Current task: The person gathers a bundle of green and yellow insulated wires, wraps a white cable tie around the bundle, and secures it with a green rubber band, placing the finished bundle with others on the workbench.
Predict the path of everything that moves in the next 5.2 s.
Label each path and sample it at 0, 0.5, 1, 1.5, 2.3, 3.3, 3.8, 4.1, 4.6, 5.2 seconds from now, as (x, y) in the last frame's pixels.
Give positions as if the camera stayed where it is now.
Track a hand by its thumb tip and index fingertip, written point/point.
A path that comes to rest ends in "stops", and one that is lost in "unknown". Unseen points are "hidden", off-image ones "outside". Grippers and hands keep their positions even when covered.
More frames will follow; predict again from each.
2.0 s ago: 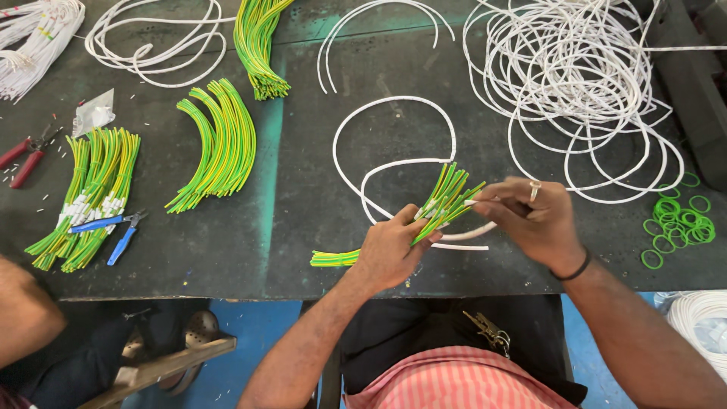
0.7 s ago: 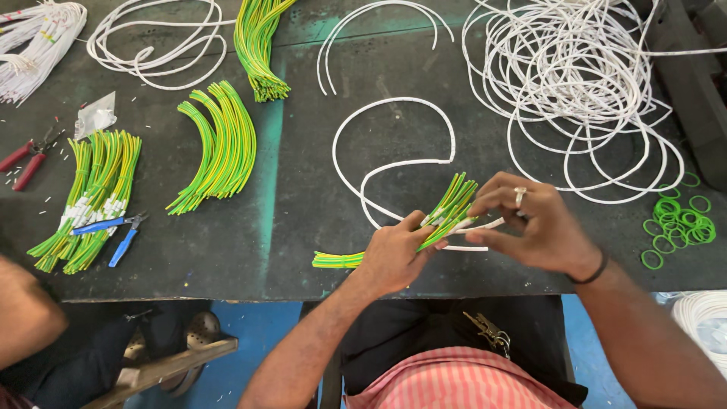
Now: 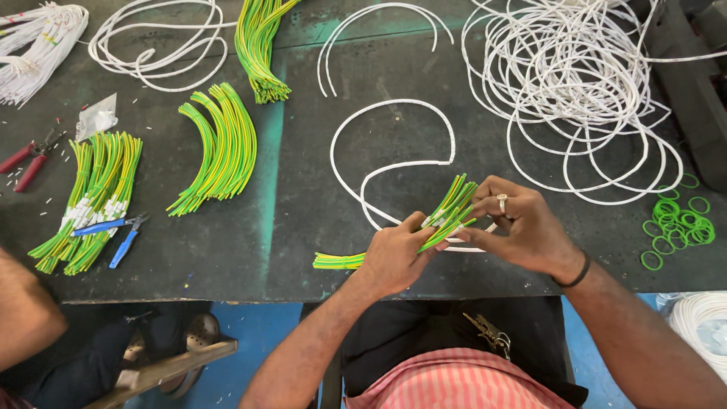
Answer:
right hand: (462, 237)/(461, 219) (486, 214)/(483, 214) (485, 210)/(491, 214) (482, 210)/(491, 212) (487, 205)/(490, 195) (485, 218)/(475, 209) (481, 221)/(480, 214) (467, 231)/(464, 221) (521, 200)/(512, 184) (481, 213)/(476, 202)

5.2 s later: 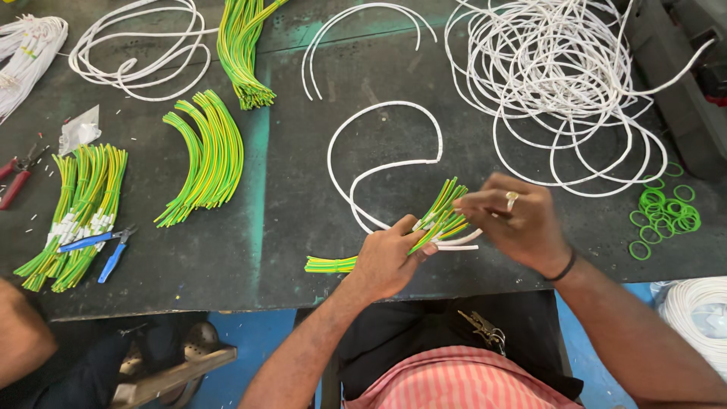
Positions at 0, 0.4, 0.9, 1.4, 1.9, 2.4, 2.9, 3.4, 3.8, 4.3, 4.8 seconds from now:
right hand: (469, 211)/(463, 201) (466, 216)/(450, 208) (461, 235)/(454, 224) (472, 216)/(462, 194) (491, 196)/(484, 183) (464, 217)/(460, 206) (469, 213)/(467, 203) (465, 220)/(460, 210) (457, 229)/(452, 212) (463, 228)/(456, 204) (478, 219)/(470, 196)

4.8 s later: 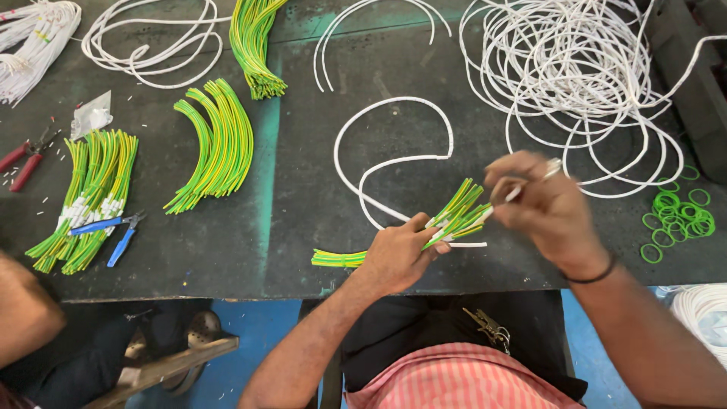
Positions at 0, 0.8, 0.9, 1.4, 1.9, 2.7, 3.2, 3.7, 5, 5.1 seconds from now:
green-yellow wire bundle: (436, 228) (436, 225) (436, 225) (436, 227) (435, 228) (434, 229) (414, 216) (404, 219) (432, 207) (420, 204)
long white sleeve tubing: (392, 160) (393, 160) (393, 160) (393, 160) (393, 161) (392, 161) (394, 160) (404, 146) stops
left hand: (445, 249)/(438, 238) (445, 245)/(441, 228) (445, 245)/(444, 225) (446, 247)/(442, 232) (446, 249)/(442, 233) (446, 249)/(441, 233) (422, 231)/(423, 229) (413, 231)/(416, 225) (435, 241)/(438, 215) (432, 239)/(436, 215)
right hand: (489, 215)/(482, 192) (479, 211)/(476, 197) (475, 213)/(469, 201) (476, 214)/(468, 204) (469, 225)/(461, 212) (450, 235)/(451, 217) (561, 143)/(557, 143) (479, 245)/(479, 220) (434, 171)/(409, 165) (411, 187)/(392, 176)

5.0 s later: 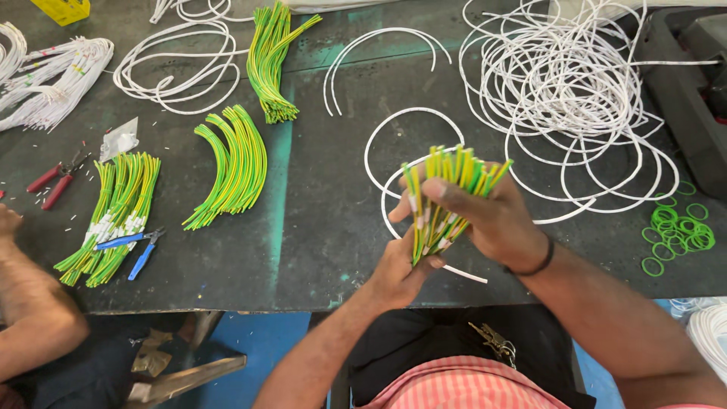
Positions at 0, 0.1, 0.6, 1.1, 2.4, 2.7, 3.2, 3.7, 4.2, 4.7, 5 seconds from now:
green-yellow wire bundle: (434, 223) (422, 220) (408, 214) (405, 218) (402, 223) (397, 219) (397, 222) (400, 231) (401, 228) (397, 227) (396, 224)
left hand: (438, 256)/(440, 231) (436, 254)/(438, 231) (431, 271)/(431, 229) (363, 186)/(375, 157) (403, 245)/(406, 224) (387, 216)/(385, 171) (394, 194)/(401, 184) (408, 245)/(404, 230) (392, 239)/(387, 222) (394, 229)/(396, 191) (409, 231)/(408, 221)
right hand: (434, 189)/(411, 183) (413, 204)/(396, 194) (396, 252)/(384, 231) (388, 264)/(382, 261) (383, 272)/(374, 261) (382, 276)/(377, 272) (384, 274)/(379, 270) (385, 275)/(375, 257) (386, 277)/(380, 270) stops

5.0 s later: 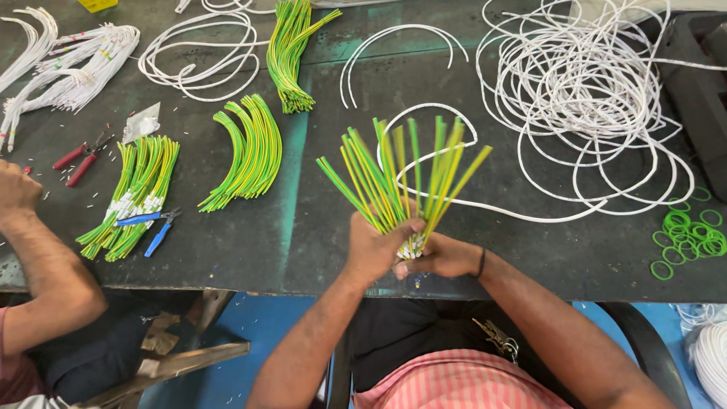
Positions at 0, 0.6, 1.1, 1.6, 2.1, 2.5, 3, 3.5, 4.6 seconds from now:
green-yellow wire bundle: (407, 216) (409, 213) (407, 221) (386, 185) (398, 196) (402, 239) (412, 228) (414, 235) (418, 238)
long white sleeve tubing: (425, 157) (425, 157) (425, 157) (425, 157) (425, 157) (425, 157) (425, 157) (433, 158) (472, 169)
left hand: (419, 223)/(419, 213) (424, 227)/(434, 208) (422, 236)/(429, 224) (414, 159)/(409, 160) (431, 175)/(411, 154) (427, 250)/(415, 239) (439, 222)/(432, 211) (435, 229)/(428, 219) (438, 235)/(435, 222)
right hand: (392, 271)/(385, 265) (396, 270)/(384, 261) (397, 272)/(390, 268) (403, 251)/(392, 233) (408, 259)/(403, 239) (505, 207)/(503, 181) (470, 219)/(464, 217) (518, 225)/(503, 220) (506, 213)/(498, 203)

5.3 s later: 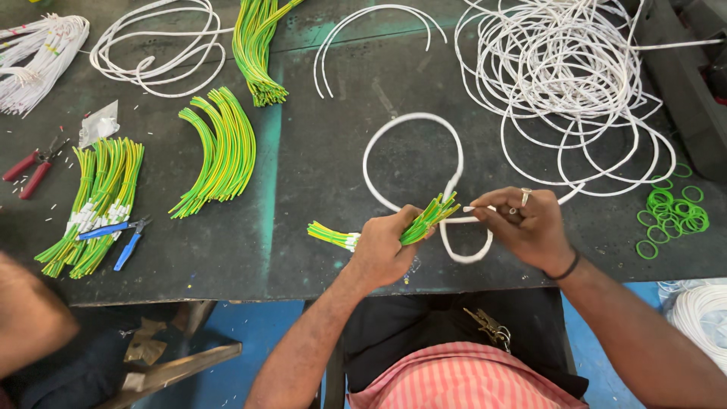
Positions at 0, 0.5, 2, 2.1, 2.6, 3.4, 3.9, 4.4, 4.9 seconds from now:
green-yellow wire bundle: (407, 235) (410, 240) (410, 239) (409, 239) (417, 242) (414, 242) (414, 243) stops
long white sleeve tubing: (459, 168) (466, 168) (476, 167) stops
left hand: (427, 233)/(425, 220) (434, 239)/(428, 227) (434, 234)/(425, 229) (435, 235)/(425, 231) (439, 242)/(433, 234) (440, 241)/(428, 238) (440, 241)/(427, 238) (443, 244)/(434, 237) (440, 247)/(436, 236)
right hand: (479, 212)/(478, 204) (476, 214)/(471, 207) (475, 215)/(475, 207) (473, 216)/(475, 205) (480, 225)/(475, 217) (480, 211)/(483, 198) (482, 213)/(485, 205) (480, 215)/(484, 208) (477, 226)/(471, 219)

